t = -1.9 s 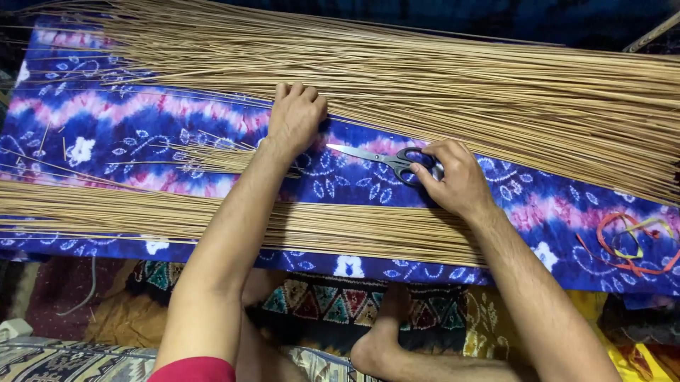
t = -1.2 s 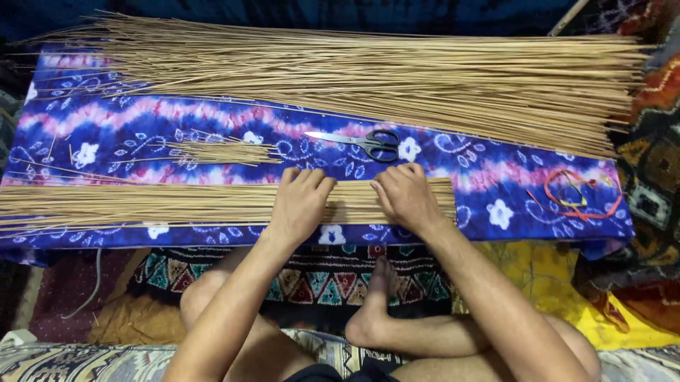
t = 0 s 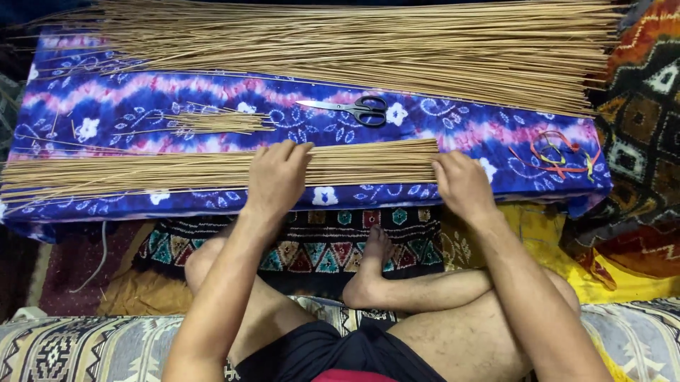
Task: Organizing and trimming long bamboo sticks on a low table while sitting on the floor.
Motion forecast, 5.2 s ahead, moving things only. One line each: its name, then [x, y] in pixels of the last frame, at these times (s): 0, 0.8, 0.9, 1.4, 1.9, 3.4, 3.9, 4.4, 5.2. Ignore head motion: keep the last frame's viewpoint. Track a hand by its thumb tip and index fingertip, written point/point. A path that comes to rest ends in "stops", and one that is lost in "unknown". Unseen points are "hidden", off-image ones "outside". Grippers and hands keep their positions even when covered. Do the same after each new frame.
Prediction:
few long thin bamboo sticks: hidden hidden hidden hidden hidden hidden [255, 184] [254, 186] [288, 186]
left hand: [307, 154]/[309, 150] [331, 154]/[339, 153] [327, 153]/[334, 152] [326, 173]/[329, 161] [328, 169]/[330, 158] [328, 166]/[334, 162] [344, 168]/[340, 170] [342, 170]/[339, 174] [351, 176]/[347, 172]
right hand: [435, 165]/[434, 162] [438, 161]/[437, 153] [436, 161]/[435, 155] [432, 160]/[433, 156] [435, 162]/[434, 158] [446, 160]/[448, 150] [448, 160]/[460, 146] [451, 161]/[460, 148] [414, 181]/[410, 182]

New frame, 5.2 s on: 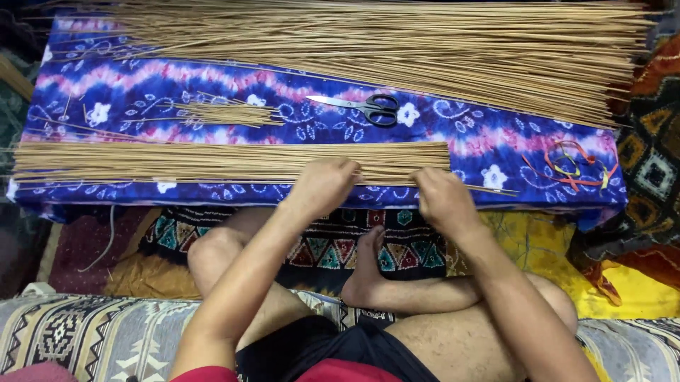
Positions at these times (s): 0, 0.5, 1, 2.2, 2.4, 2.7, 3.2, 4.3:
few long thin bamboo sticks: [292, 183] [343, 181] [376, 185] [268, 183] [248, 183] [248, 189] [246, 190] [334, 183]
left hand: [356, 176]/[352, 172] [363, 178]/[358, 184] [333, 177]/[330, 173] [328, 178]/[327, 180] [330, 180]/[329, 183] [331, 185]/[329, 193] [330, 187]/[327, 199] [334, 182]/[333, 183]
right hand: [421, 185]/[417, 185] [382, 191]/[378, 187] [423, 193]/[415, 189] [452, 178]/[447, 171] [453, 177]/[453, 168] [448, 180]/[458, 171] [445, 183]/[456, 173] [423, 195]/[414, 191]

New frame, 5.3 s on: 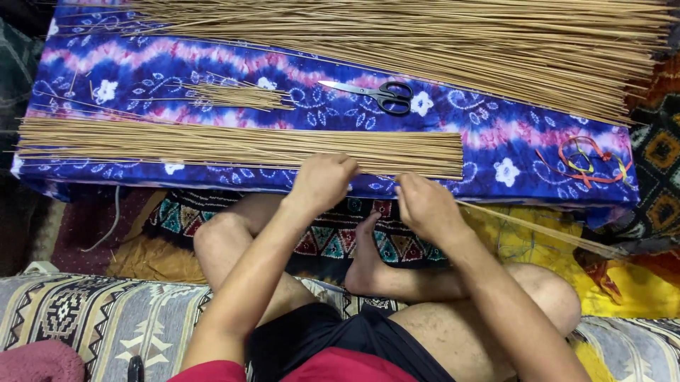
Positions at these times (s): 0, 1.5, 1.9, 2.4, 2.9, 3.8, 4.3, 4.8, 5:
few long thin bamboo sticks: [420, 189] [457, 200] [466, 187] [463, 188] [459, 195] [414, 201] [425, 197] stops
left hand: [351, 170]/[350, 173] [362, 158]/[357, 164] [328, 139]/[334, 127] [342, 153]/[348, 150] [344, 145]/[354, 142] [304, 125]/[311, 110] [308, 129]/[314, 115] [334, 142]/[331, 128] [320, 136]/[322, 123]
right hand: [401, 190]/[399, 184] [403, 182]/[395, 176] [413, 162]/[403, 161] [402, 160]/[393, 156] [394, 166]/[388, 163] [379, 182]/[368, 183] [385, 177]/[378, 175] stops

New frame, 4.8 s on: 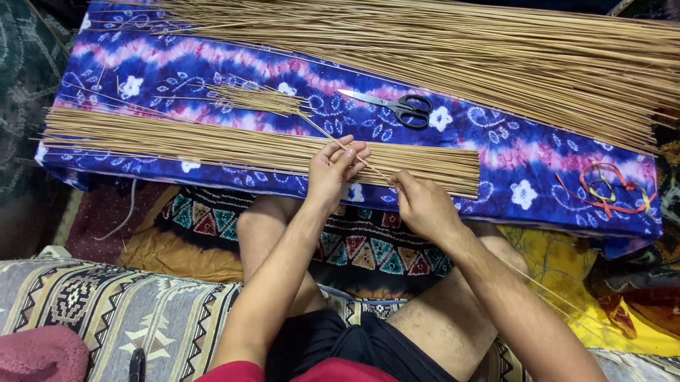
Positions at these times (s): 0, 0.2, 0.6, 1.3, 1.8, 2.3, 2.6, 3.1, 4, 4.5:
black-handled scissors: [392, 105] [392, 105] [392, 105] [392, 105] [385, 100] [386, 100] [372, 105] [334, 115] [327, 115] [369, 101]
few long thin bamboo sticks: [438, 214] [436, 213] [426, 222] [414, 215] [404, 209] [389, 203] [390, 206] [388, 208] [385, 208] [399, 221]
left hand: [350, 152]/[348, 137] [337, 144]/[339, 132] [314, 130]/[321, 120] [296, 132]/[302, 123] [305, 136]/[312, 127] [298, 137]/[305, 128] [299, 135]/[305, 126] [307, 134]/[315, 127] stops
right hand: [400, 190]/[393, 186] [403, 192]/[394, 188] [401, 202]/[394, 202] [417, 169]/[412, 166] [414, 116]/[413, 107] [411, 117]/[415, 106] [388, 121]/[400, 111] [357, 138]/[378, 121] [354, 127]/[367, 115] [375, 116]/[388, 106]

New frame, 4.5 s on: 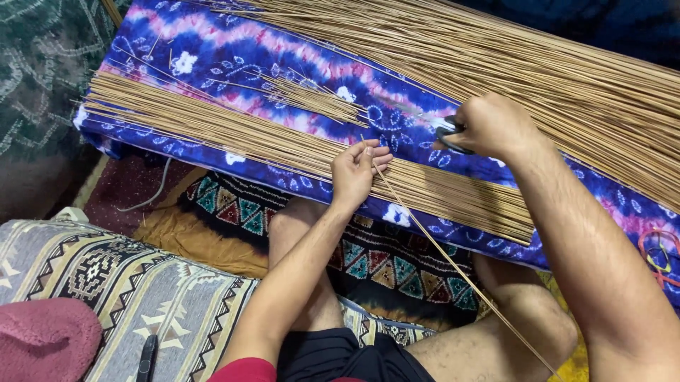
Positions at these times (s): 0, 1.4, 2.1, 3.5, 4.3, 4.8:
black-handled scissors: [444, 129] [459, 133] stops
few long thin bamboo sticks: [448, 260] [601, 308] [500, 236] hidden hidden hidden
left hand: [366, 150]/[375, 142] [421, 208]/[427, 200] [419, 206]/[420, 202] [407, 179]/[408, 180] [414, 175]/[417, 170] [409, 177]/[409, 174]
right hand: [446, 146]/[461, 137] [440, 216]/[433, 213] [463, 221]/[460, 217] [533, 218]/[530, 211] [543, 215]/[551, 208] [539, 218]/[547, 213]

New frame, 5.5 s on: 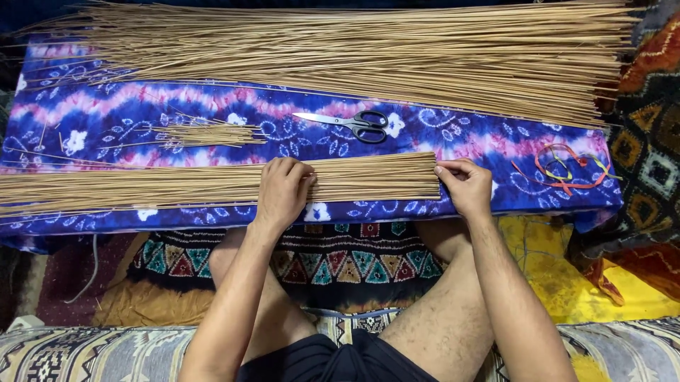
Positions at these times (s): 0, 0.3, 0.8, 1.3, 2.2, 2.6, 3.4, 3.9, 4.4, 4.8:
left hand: [312, 179]/[310, 174] [313, 179]/[311, 170] [311, 181]/[311, 176] [307, 175]/[309, 174] [296, 175]/[298, 173] stops

